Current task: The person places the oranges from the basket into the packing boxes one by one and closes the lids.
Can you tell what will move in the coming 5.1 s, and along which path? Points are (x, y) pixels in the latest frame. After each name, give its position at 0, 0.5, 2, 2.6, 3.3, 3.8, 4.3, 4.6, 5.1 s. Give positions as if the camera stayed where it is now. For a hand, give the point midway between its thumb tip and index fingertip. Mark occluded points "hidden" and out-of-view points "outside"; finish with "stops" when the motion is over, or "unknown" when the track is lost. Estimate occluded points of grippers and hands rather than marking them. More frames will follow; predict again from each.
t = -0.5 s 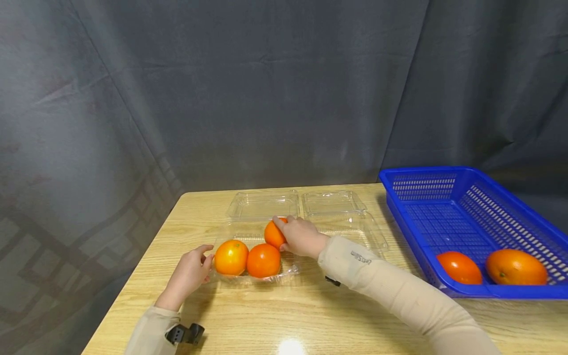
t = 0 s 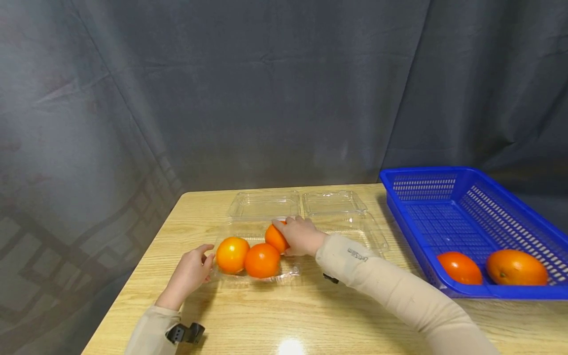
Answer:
left hand: (215, 255) (215, 254) (225, 216) (229, 213) (232, 211) (229, 210) (227, 208) (227, 207) (224, 199)
right hand: (280, 239) (281, 243) (292, 208) (293, 210) (293, 206) (295, 201) (298, 197) (298, 197) (299, 192)

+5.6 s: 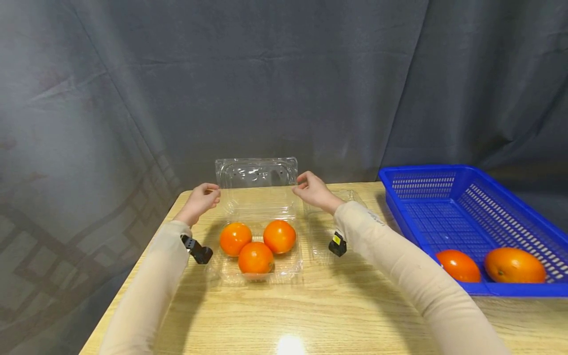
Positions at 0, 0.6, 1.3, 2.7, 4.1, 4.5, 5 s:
left hand: (219, 191) (215, 184) (213, 185) (207, 187) (207, 204) (209, 206) (209, 214)
right hand: (299, 186) (299, 184) (299, 182) (296, 188) (296, 207) (298, 211) (298, 220)

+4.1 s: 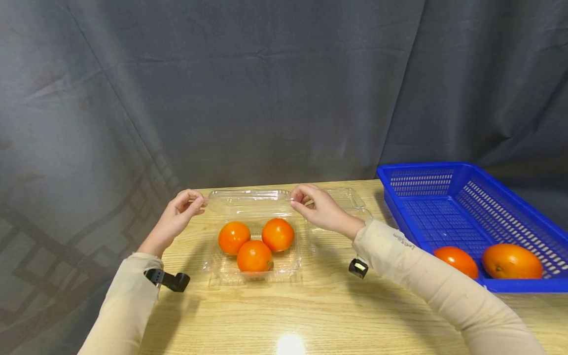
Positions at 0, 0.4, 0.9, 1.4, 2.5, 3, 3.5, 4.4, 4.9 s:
left hand: (205, 203) (207, 204) (206, 212) (206, 220) (209, 247) (210, 256) (211, 262) stops
right hand: (294, 205) (296, 209) (296, 218) (297, 227) (301, 244) (301, 253) (302, 260) (302, 264) (302, 256)

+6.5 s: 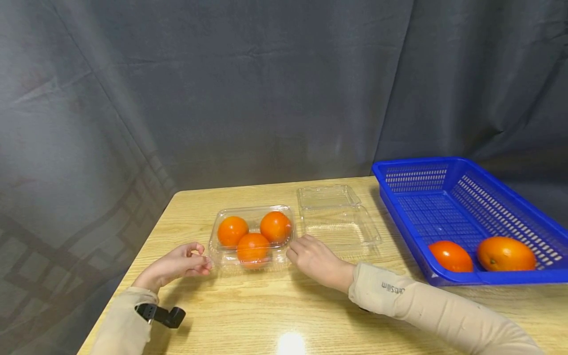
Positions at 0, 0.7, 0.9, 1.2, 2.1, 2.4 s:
left hand: (205, 262) (206, 262) (206, 262) (207, 262) (210, 236) (235, 231)
right hand: (298, 255) (299, 256) (298, 256) (298, 255) (302, 262) (314, 258)

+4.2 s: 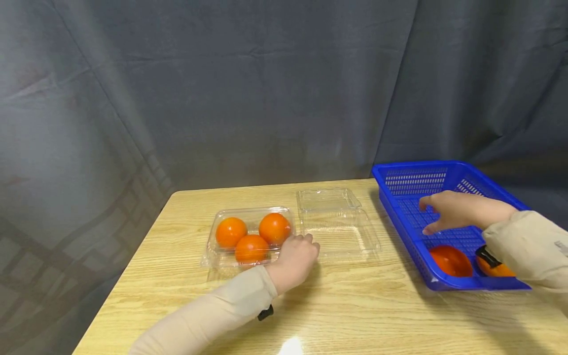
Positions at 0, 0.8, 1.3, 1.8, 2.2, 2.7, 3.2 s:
reddish orange: (450, 261) (450, 261) (451, 261) (449, 257) (447, 245) (447, 233) (449, 228)

